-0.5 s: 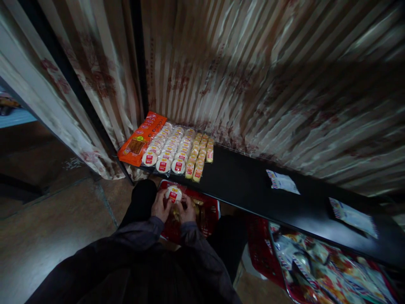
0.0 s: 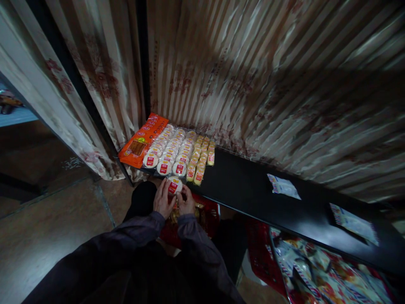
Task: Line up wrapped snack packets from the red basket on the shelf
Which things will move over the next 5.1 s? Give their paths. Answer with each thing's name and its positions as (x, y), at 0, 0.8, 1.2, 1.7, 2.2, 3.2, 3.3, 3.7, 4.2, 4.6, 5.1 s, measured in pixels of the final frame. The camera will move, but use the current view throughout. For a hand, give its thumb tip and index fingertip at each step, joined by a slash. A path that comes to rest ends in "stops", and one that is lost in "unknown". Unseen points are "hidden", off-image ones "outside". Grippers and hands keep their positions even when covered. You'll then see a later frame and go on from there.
round white snack packet with red label: (174, 186) (179, 170) stops
left hand: (174, 195)/(169, 181) (178, 181)/(181, 169) (182, 180)/(181, 168) (182, 179)/(185, 166) (182, 176)/(186, 166) (184, 177)/(187, 165) (185, 177)/(188, 166) (184, 177)/(187, 165) (173, 175)/(173, 162) (169, 173)/(171, 162) (174, 173)/(174, 161)
right hand: (178, 193)/(181, 186) (183, 177)/(185, 173) (193, 177)/(194, 169) (189, 174)/(195, 164) (190, 174)/(196, 164) (190, 173)/(196, 165) (190, 173)/(196, 165) (186, 174)/(196, 165) stops

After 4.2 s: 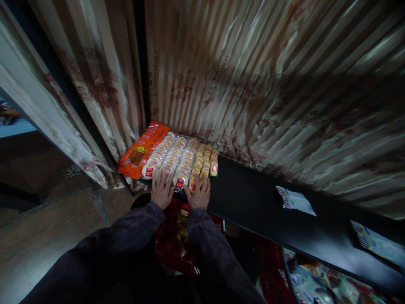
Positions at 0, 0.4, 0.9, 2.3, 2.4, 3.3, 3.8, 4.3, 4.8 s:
left hand: (172, 187)/(173, 173) (169, 184)/(171, 173) (173, 185)/(174, 172) (178, 190)/(184, 180) stops
right hand: (186, 186)/(197, 176) (186, 186)/(197, 176) (187, 185)/(197, 176) (188, 185)/(197, 175) (190, 185)/(199, 175) (200, 184)/(207, 177) (202, 183)/(210, 176) stops

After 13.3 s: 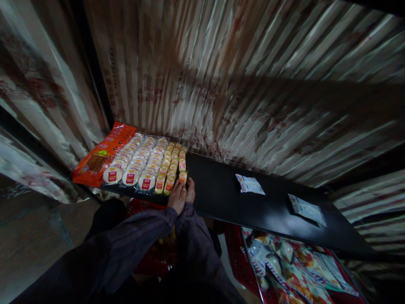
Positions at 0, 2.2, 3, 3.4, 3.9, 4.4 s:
left hand: (185, 188)/(186, 183) (187, 182)/(185, 175) (166, 219)/(172, 212) (184, 194)/(191, 188) (186, 189)/(188, 179) (186, 186)/(186, 175)
right hand: (183, 186)/(186, 179) (186, 177)/(185, 170) (191, 187)/(193, 182) unknown

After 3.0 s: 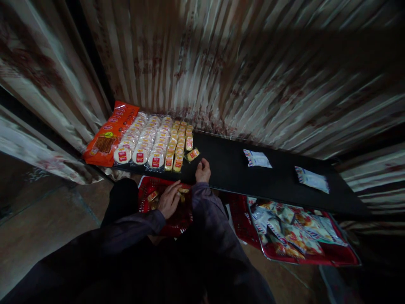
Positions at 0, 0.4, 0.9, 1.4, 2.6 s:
small yellow wrapped snack packet: (193, 155) (194, 154) (191, 151) (189, 149) (190, 141)
left hand: (178, 192)/(183, 186) (194, 170)/(201, 164) (195, 166)/(197, 156) (195, 163)/(194, 153) (191, 162)/(191, 156)

